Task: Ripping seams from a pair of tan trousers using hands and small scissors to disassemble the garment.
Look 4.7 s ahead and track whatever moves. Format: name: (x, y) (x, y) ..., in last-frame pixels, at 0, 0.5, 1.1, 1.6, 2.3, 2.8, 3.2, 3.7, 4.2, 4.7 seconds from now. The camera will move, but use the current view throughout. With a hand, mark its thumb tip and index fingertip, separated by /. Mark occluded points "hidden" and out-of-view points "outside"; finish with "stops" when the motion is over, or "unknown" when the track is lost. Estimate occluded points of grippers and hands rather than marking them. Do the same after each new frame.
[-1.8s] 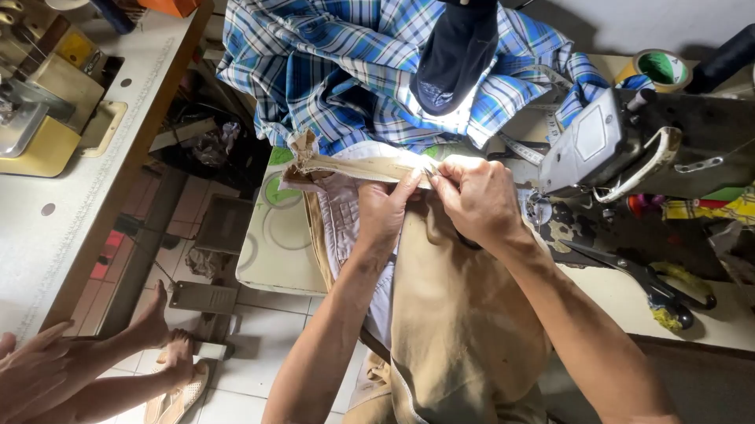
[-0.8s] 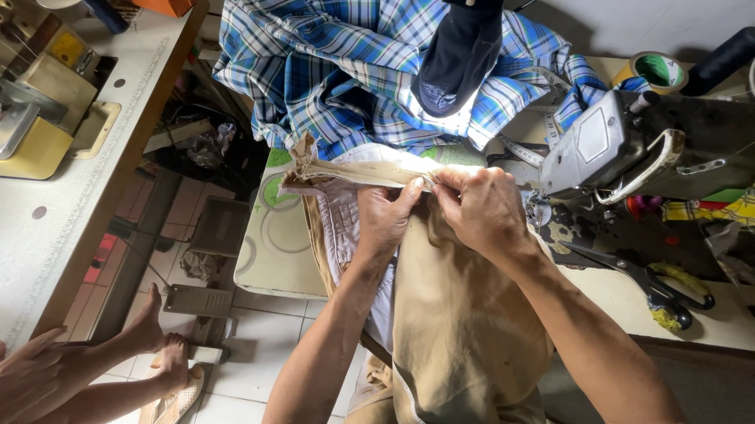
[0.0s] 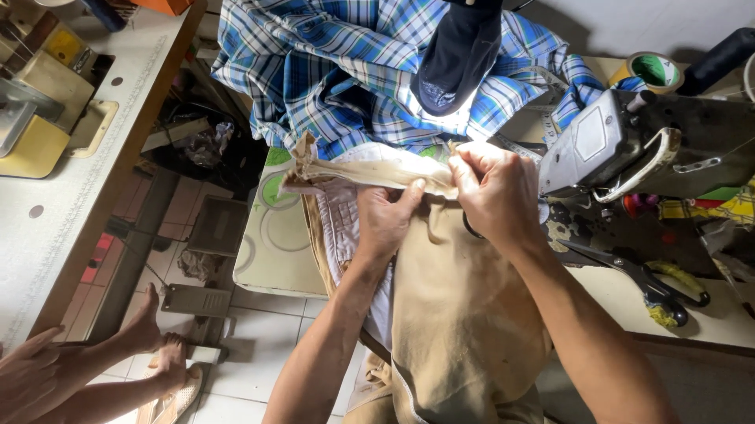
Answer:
small black-handled scissors: (465, 198) (461, 202) (456, 207) (455, 214) (459, 208) (456, 215) stops
right hand: (456, 162)/(449, 168) (443, 187)/(436, 184) (443, 183)/(434, 181) (441, 189)/(431, 185) (445, 182)/(436, 181) (442, 189)/(432, 188) (444, 190)/(432, 187) (447, 182)/(435, 185) (443, 190)/(433, 191) (449, 186)/(435, 182)

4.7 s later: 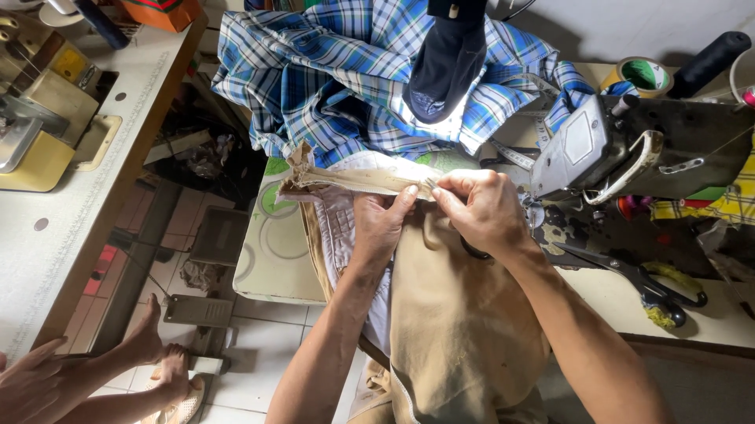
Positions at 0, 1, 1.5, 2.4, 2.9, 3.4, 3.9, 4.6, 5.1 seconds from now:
right hand: (443, 190)/(430, 187) (426, 198)/(422, 201) (436, 187)/(428, 196) (435, 193)/(433, 201) (435, 191)/(436, 200) (445, 184)/(443, 193) (439, 197)/(438, 203) stops

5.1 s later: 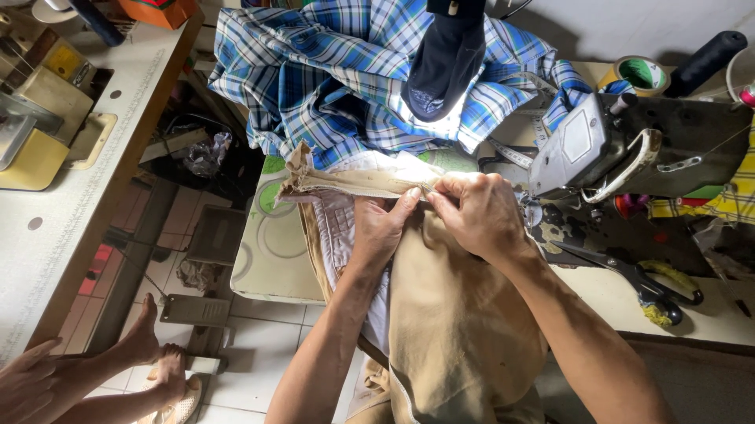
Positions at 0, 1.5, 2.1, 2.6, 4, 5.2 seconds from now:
tan trousers: (438, 290) (438, 291) (434, 289) (437, 290) (456, 309) (453, 309)
left hand: (425, 183)/(415, 176) (421, 192)/(416, 179) (418, 191)/(417, 185) (418, 184)/(419, 187) (429, 190)/(432, 202) (426, 186)/(430, 195)
right hand: (435, 196)/(434, 202) (430, 197)/(425, 204) (437, 177)/(436, 189) (423, 199)/(422, 204) (464, 187)/(480, 185) (456, 192)/(454, 189)

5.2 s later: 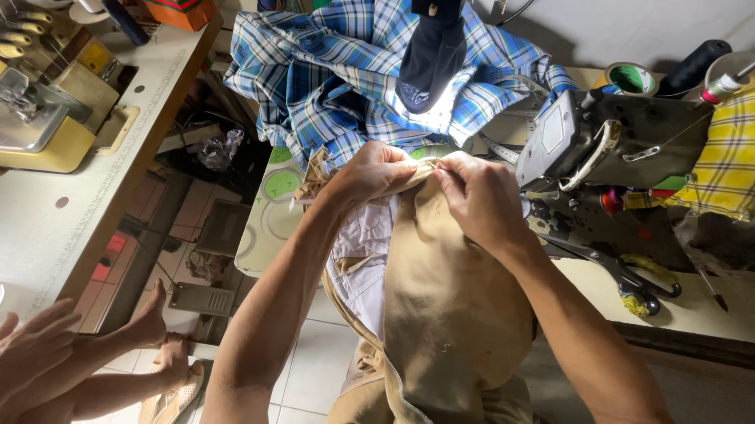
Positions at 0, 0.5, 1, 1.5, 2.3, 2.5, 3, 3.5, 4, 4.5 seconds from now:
small black-handled scissors: hidden (454, 236) (454, 236) (452, 231) (449, 224) (448, 226) (446, 232) (448, 231) (450, 230) (465, 217)
left hand: (414, 172)/(418, 180) (418, 169)/(419, 179) (418, 171)/(419, 181) (414, 168)/(419, 168) (419, 171)/(424, 162) (412, 163)/(417, 152) (412, 167)/(415, 156) (410, 165)/(412, 151) (411, 168)/(410, 154) (417, 162)/(413, 145)
right hand: (437, 173)/(436, 171) (419, 188)/(422, 203) (427, 180)/(427, 202) (424, 201)/(424, 206) (416, 191)/(424, 207) (397, 220)/(403, 238) (418, 186)/(420, 198) (416, 211)/(421, 226) (423, 185)/(423, 200) (431, 185)/(433, 151)

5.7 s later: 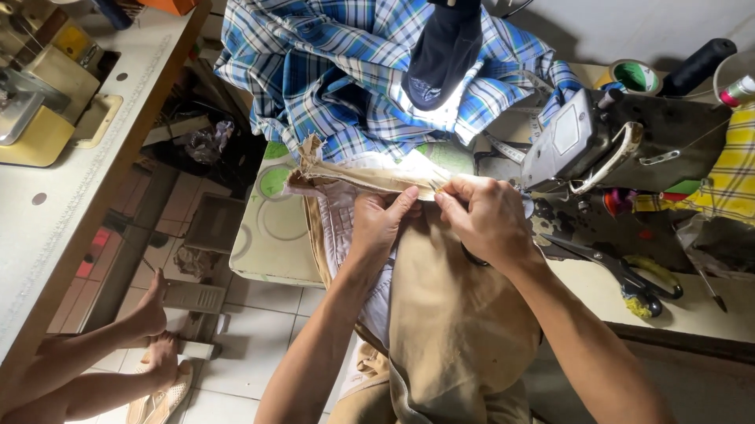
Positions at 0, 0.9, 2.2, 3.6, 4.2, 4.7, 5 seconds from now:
small black-handled scissors: (457, 225) (446, 223) (444, 242) (445, 227) (447, 221) stops
left hand: (417, 186)/(413, 191) (420, 184)/(415, 184) (416, 207)/(416, 216) (412, 188)/(418, 200) (418, 187)/(425, 195) (413, 186)/(423, 189) (415, 186)/(422, 187)
right hand: (443, 195)/(439, 203) (427, 195)/(427, 204) (421, 202)/(426, 228) (430, 202)/(428, 202) stops

